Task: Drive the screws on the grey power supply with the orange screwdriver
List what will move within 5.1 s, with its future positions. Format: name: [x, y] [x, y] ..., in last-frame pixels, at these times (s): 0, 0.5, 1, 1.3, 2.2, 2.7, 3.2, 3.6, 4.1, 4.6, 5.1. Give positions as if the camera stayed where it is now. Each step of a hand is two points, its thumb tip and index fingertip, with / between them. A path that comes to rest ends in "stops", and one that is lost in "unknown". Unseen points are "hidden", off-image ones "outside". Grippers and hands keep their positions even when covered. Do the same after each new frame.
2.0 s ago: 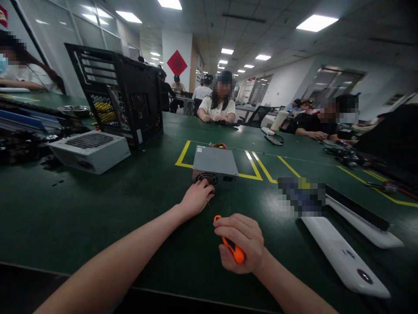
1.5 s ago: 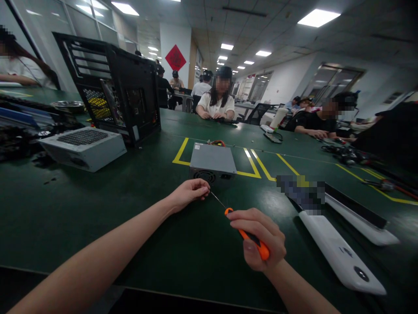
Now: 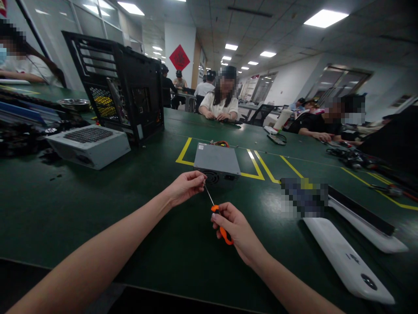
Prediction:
orange and black screwdriver: [219, 219] [217, 224] [219, 224] [222, 222] [228, 214] [230, 212] stops
small metal screw: [204, 183] [207, 187] [207, 182] [214, 181] [225, 179] [225, 177] hidden hidden hidden hidden hidden
left hand: [204, 178]/[204, 179] [208, 182]/[208, 182] [206, 180]/[211, 180] [208, 180]/[215, 180] [210, 182]/[215, 184] [213, 188]/[217, 184] [218, 181]/[225, 169] [213, 183]/[222, 180] stops
right hand: [212, 214]/[214, 212] [214, 213]/[210, 217] [216, 212]/[212, 216] [220, 211]/[216, 214] [228, 205]/[223, 206] [229, 204]/[225, 205] [230, 202]/[223, 204] stops

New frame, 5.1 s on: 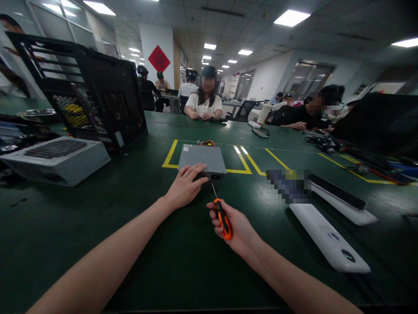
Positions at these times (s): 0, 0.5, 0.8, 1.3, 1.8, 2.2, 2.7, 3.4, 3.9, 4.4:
orange and black screwdriver: [220, 212] [221, 208] [221, 209] [223, 209] [228, 200] [223, 197] [214, 194] [221, 192] [222, 197] [228, 195]
right hand: [220, 200]/[212, 205] [218, 199]/[215, 203] [220, 199]/[215, 203] [222, 199]/[217, 203] [228, 204]/[228, 198] [228, 209]/[221, 197] [215, 209]/[211, 199] [215, 204]/[218, 189] [222, 203]/[221, 191] [227, 202]/[231, 191]

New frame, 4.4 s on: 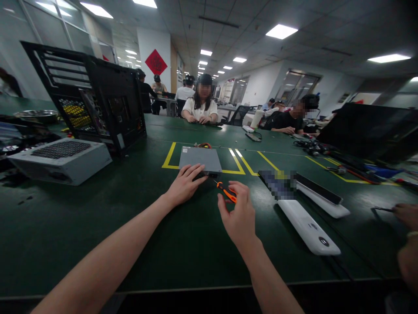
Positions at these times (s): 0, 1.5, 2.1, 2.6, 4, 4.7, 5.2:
orange and black screwdriver: [224, 190] [248, 203] [241, 203] [241, 202] [218, 196] [212, 209] [223, 210]
small metal screw: hidden [210, 189] [211, 189] [210, 189] [198, 174] [201, 172] [218, 177]
left hand: [198, 183]/[208, 178] [208, 187]/[207, 186] [207, 190]/[208, 187] [207, 190]/[208, 188] [195, 166]/[194, 168] [200, 169]/[203, 170] [208, 186]/[210, 184]
right hand: [223, 196]/[226, 187] [250, 200]/[266, 198] [242, 201]/[256, 197] [241, 201]/[253, 198] [219, 199]/[223, 196] [209, 199]/[210, 206] [223, 201]/[220, 204]

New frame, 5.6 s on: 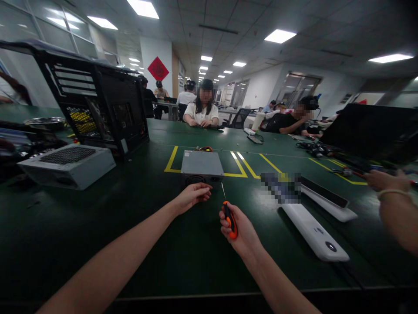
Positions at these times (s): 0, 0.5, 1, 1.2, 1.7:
orange and black screwdriver: [227, 214] [227, 211] [230, 211] [235, 207] [238, 194]
right hand: [227, 205]/[225, 209] [226, 203]/[224, 206] [229, 204]/[231, 203] [235, 202]/[237, 200] [234, 195]/[239, 186]

